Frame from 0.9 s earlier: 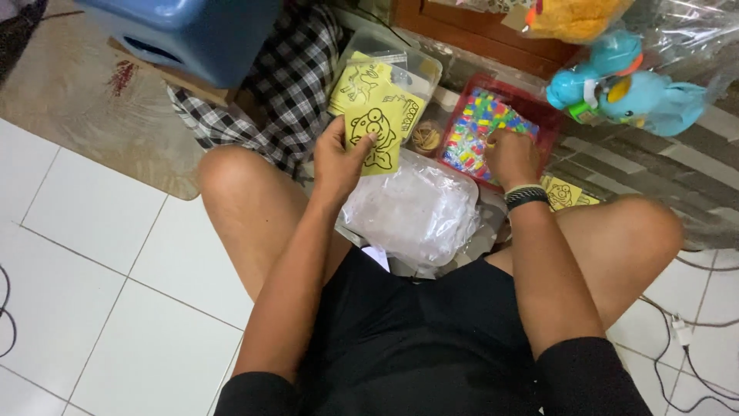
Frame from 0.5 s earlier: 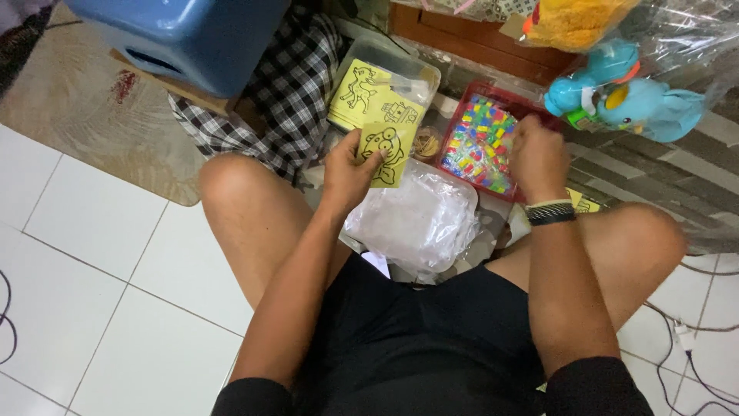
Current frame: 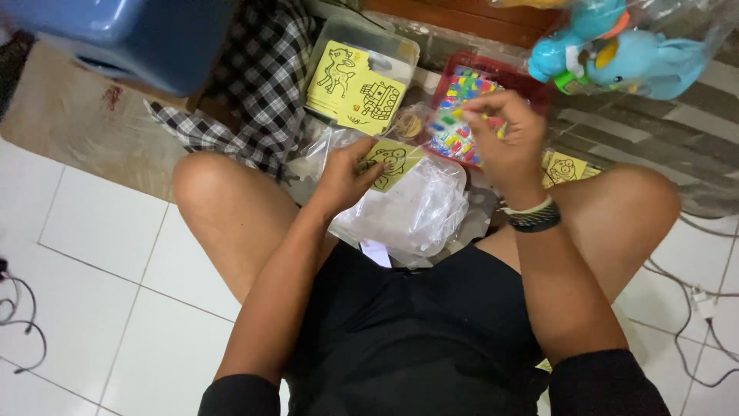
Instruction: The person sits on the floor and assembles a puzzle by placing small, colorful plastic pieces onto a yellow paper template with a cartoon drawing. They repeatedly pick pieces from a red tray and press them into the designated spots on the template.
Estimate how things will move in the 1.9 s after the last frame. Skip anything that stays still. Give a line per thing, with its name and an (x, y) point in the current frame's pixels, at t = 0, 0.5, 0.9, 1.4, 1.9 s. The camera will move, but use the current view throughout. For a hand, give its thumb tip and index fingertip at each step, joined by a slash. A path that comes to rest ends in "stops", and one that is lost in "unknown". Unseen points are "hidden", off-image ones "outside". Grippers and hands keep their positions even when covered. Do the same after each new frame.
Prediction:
clear packet of colorful pieces: (443, 122) (409, 143) (394, 154) (392, 152) (396, 166)
left hand: (383, 168)/(385, 149) (384, 172)/(386, 155) (390, 167)/(389, 151) (391, 164)/(388, 146) (384, 151)/(386, 140)
right hand: (460, 112)/(464, 106) (414, 134)/(415, 129) (406, 138)/(406, 126) (418, 140)/(410, 135) (421, 134)/(414, 132)

